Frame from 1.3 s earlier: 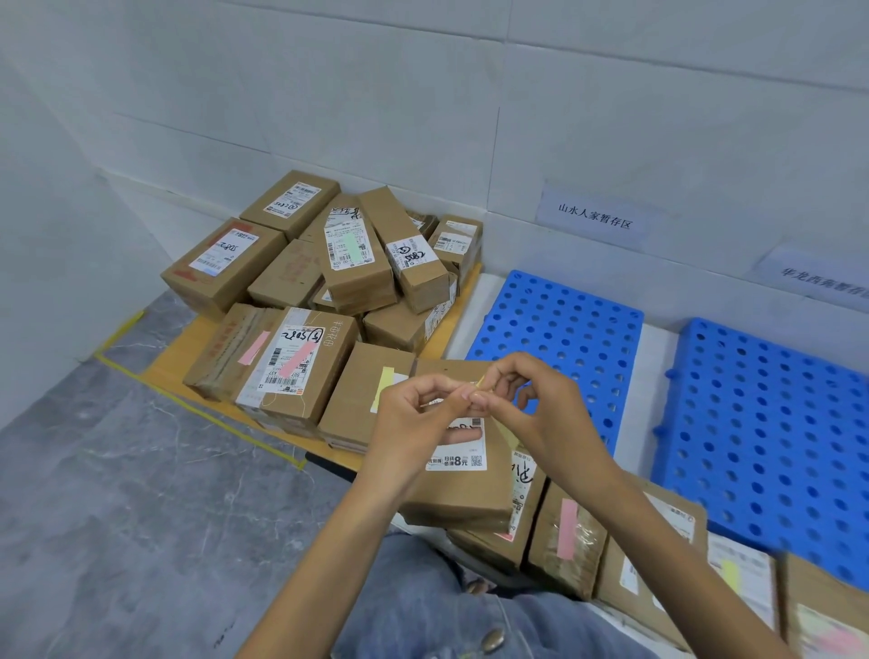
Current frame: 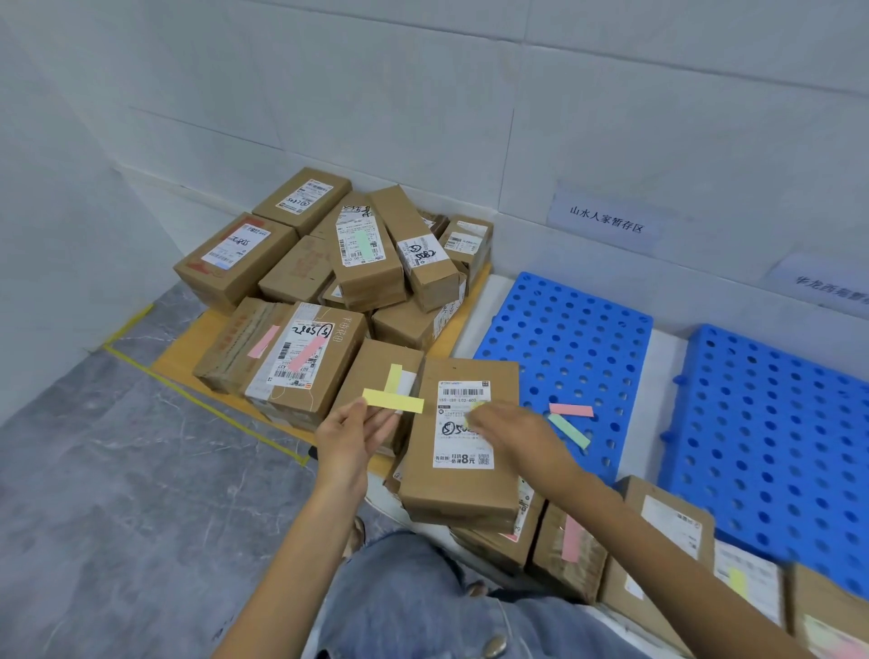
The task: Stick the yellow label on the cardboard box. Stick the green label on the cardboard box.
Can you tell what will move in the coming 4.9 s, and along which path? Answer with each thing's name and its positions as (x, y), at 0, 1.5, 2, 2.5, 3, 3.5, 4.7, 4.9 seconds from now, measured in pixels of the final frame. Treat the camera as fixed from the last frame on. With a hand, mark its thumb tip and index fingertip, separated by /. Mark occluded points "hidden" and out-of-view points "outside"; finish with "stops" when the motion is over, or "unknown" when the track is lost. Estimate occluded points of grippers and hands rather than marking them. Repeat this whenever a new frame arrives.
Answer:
plain cardboard box with shipping label marked 50: (462, 442) (462, 442) (468, 401) (210, 241) (127, 325) (158, 329) stops
yellow label: (477, 408) (473, 427) (476, 400) (221, 243) (137, 321) (158, 331) stops
yellow sticky label pad: (392, 401) (544, 394) (548, 419) stops
left hand: (362, 398)/(376, 398) (431, 390)/(439, 385) (429, 400)/(430, 384) (164, 243)/(180, 240) (93, 314)/(109, 311) (125, 321)/(142, 313) (199, 250)/(207, 247) (188, 242)/(201, 235)
right hand: (484, 429)/(479, 429) (569, 410)/(557, 414) (493, 410)/(513, 357) (263, 270)/(253, 217) (148, 330)/(149, 301) (169, 331)/(176, 312) (242, 259)/(259, 244) (245, 254)/(258, 239)

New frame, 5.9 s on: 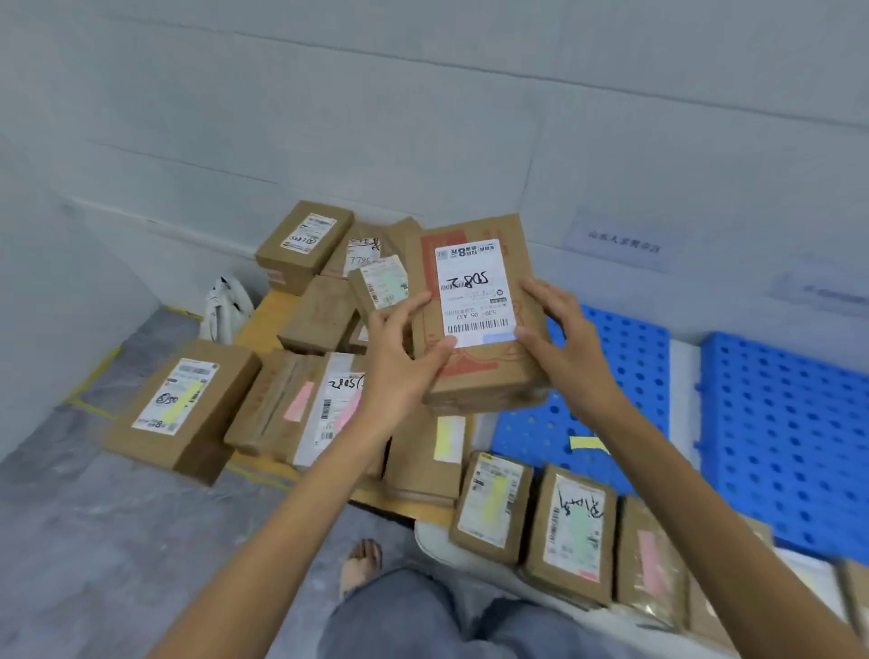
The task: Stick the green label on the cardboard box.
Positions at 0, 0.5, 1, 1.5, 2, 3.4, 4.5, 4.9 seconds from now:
red-printed cardboard box marked 508-2: (475, 307) (556, 485) (546, 485) (545, 496) stops
green sticky label pad: (633, 462) (633, 462) (633, 462) (625, 457) (639, 406) (631, 463) (649, 481) (660, 506)
left hand: (453, 343)/(434, 295) (552, 513)/(534, 457) (502, 435)/(499, 415) (489, 443)/(495, 426) (559, 426)/(570, 414) (624, 461)/(631, 447) (644, 490)/(647, 482) (663, 513)/(666, 508)
right hand: (517, 331)/(522, 283) (595, 511)/(601, 467) (626, 444)/(628, 441) (620, 467)/(642, 466) (649, 419)/(653, 418) (638, 470)/(653, 448) (655, 486)/(652, 477) (653, 499)/(664, 493)

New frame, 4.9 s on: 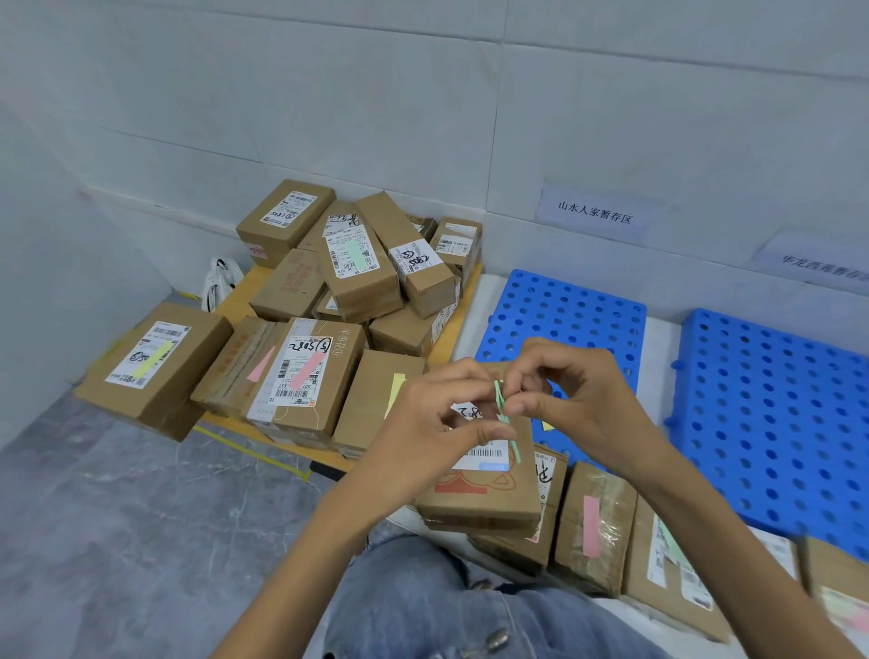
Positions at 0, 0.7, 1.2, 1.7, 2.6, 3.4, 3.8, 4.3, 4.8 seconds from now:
green sticky label pad: (505, 414) (498, 422) (499, 422) (480, 364) (524, 359) (521, 368) (522, 370) (530, 365) (522, 381)
left hand: (521, 429)/(517, 420) (508, 432)/(510, 425) (509, 434)/(508, 424) (477, 377)/(481, 347) (513, 362)/(509, 361) (520, 375)/(517, 366) (511, 368)/(521, 362) (506, 356)/(507, 354) (526, 380)/(521, 385)
right hand: (497, 407)/(508, 401) (491, 411)/(500, 404) (492, 408)/(498, 406) (504, 371)/(513, 350) (503, 371)/(525, 300) (504, 390)/(512, 313) (512, 388)/(518, 316) (514, 371)/(526, 347) (530, 375)/(522, 388)

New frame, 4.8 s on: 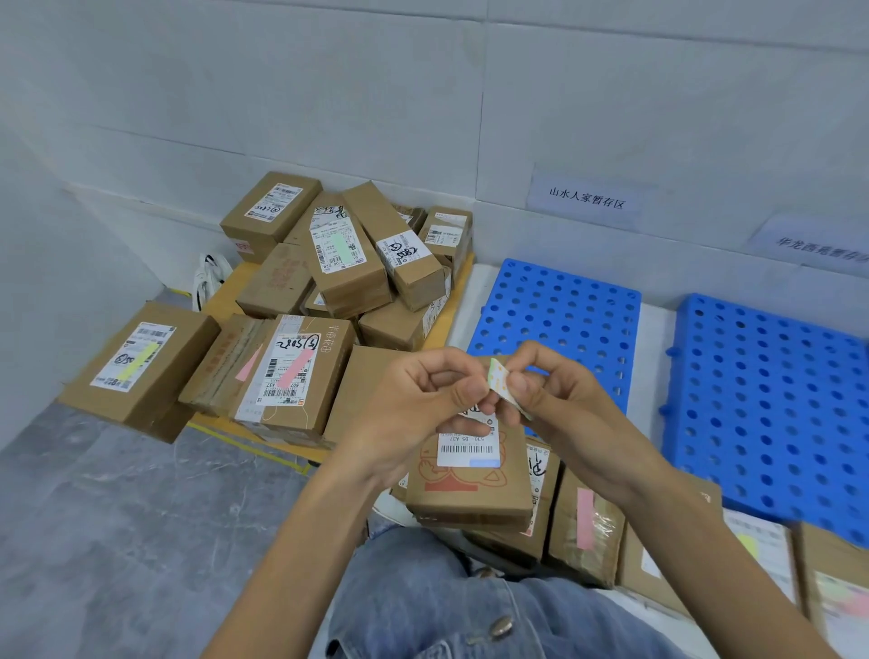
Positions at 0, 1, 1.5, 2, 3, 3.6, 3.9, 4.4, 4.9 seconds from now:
green sticky label pad: (502, 383) (511, 387) (509, 395) (511, 396) (494, 381) (498, 419) (502, 417) (507, 411) (509, 407)
left hand: (504, 384)/(502, 387) (502, 391)/(508, 399) (500, 399)/(508, 405) (503, 405)/(510, 404) (490, 382)/(489, 383) (496, 394)/(488, 382) (498, 387)/(492, 376) (507, 383)/(501, 372) (506, 383)/(503, 370)
right hand: (511, 376)/(504, 389) (516, 378)/(506, 388) (513, 383)/(503, 395) (515, 392)/(510, 403) (482, 401)/(478, 355) (486, 416)/(477, 365) (489, 413)/(479, 360) (494, 406)/(494, 358) (494, 400)/(495, 354)

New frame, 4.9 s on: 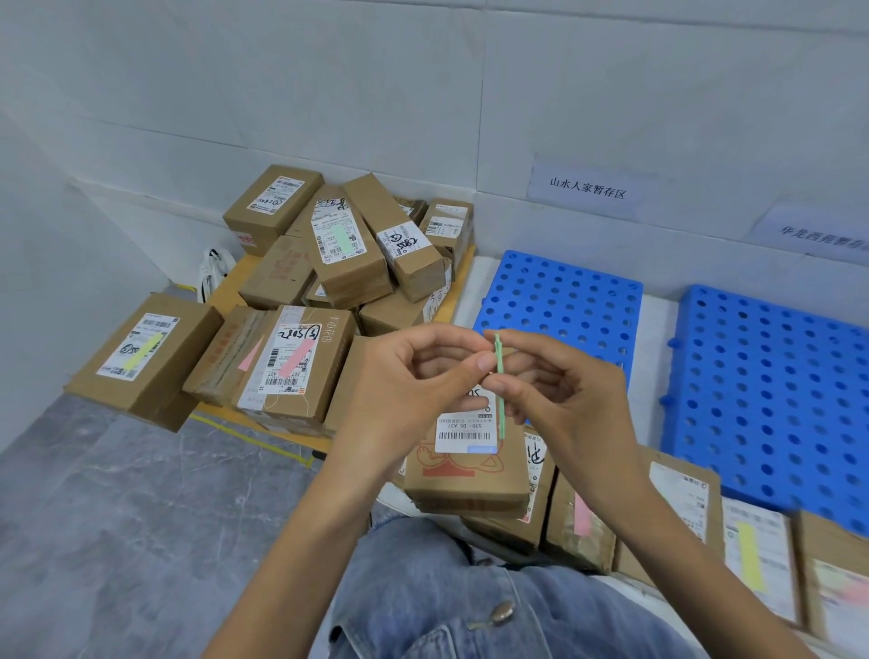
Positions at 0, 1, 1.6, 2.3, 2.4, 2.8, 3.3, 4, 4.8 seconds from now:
green sticky label pad: (500, 386) (484, 378) (495, 359) (507, 352) (516, 354) (559, 389) (559, 405) stops
green label: hidden hidden hidden (455, 333) (456, 336) (440, 349) (464, 357) (464, 401) (463, 410)
left hand: (497, 362)/(494, 349) (496, 357)/(506, 368) (491, 361)/(491, 371) (437, 339)/(456, 335) (434, 339)/(452, 336) (431, 352)/(444, 351) (454, 366)/(456, 365) (441, 403)/(451, 383) (440, 401)/(422, 382)
right hand: (485, 379)/(487, 335) (497, 361)/(481, 336) (502, 364)/(483, 338) (538, 360)/(533, 346) (548, 362)/(542, 348) (582, 399)/(585, 394) (534, 341)/(525, 356) (475, 399)/(481, 392) (478, 401)/(508, 369)

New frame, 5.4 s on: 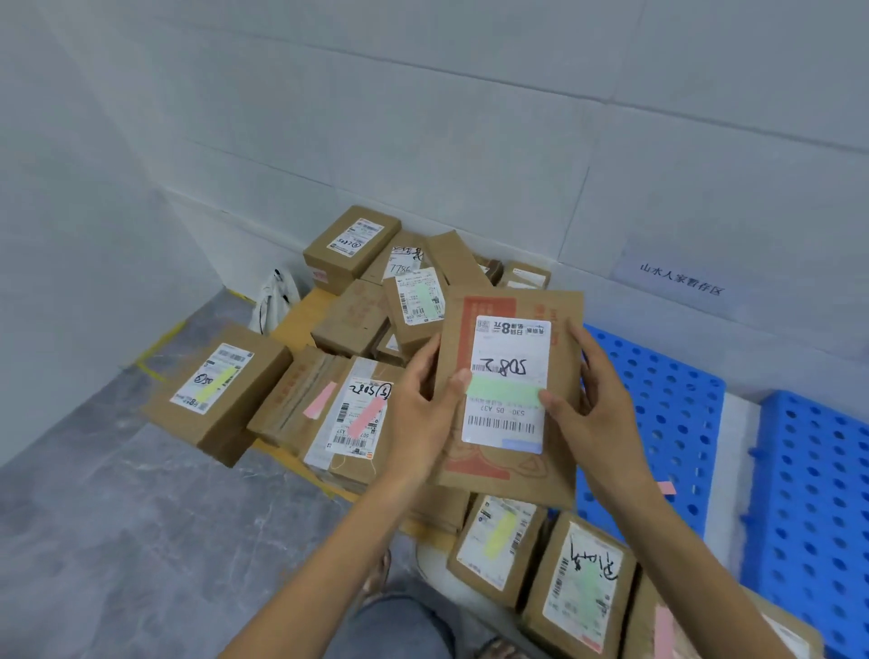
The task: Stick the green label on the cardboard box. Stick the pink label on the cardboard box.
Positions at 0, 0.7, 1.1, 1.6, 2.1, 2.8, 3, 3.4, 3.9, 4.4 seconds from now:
red-printed cardboard box marked 508-2: (509, 394) (254, 245) (266, 281) (284, 277) (284, 286) (285, 300) stops
small cardboard box with red lettering: (352, 318) (352, 318) (352, 318) (352, 318) (352, 318) (353, 309) (357, 312) (355, 306) (330, 253) (502, 379)
green label: (504, 391) (249, 232) (265, 266) (284, 262) (283, 276) (283, 295) stops
left hand: (471, 368)/(450, 332) (214, 220)/(225, 207) (242, 251)/(255, 249) (261, 245)/(273, 243) (260, 262)/(270, 251) (315, 305)/(333, 294) (326, 320)/(338, 305) (322, 303)/(336, 283) (280, 259)/(291, 227) (467, 390)/(460, 354)
right hand: (544, 391)/(572, 323) (284, 240)/(295, 204) (288, 277)/(301, 252) (306, 273)/(318, 250) (310, 286)/(316, 255) (361, 328)/(368, 313) (361, 321)/(374, 307) (363, 312)/(376, 297) (354, 278)/(354, 253) (551, 396)/(541, 358)

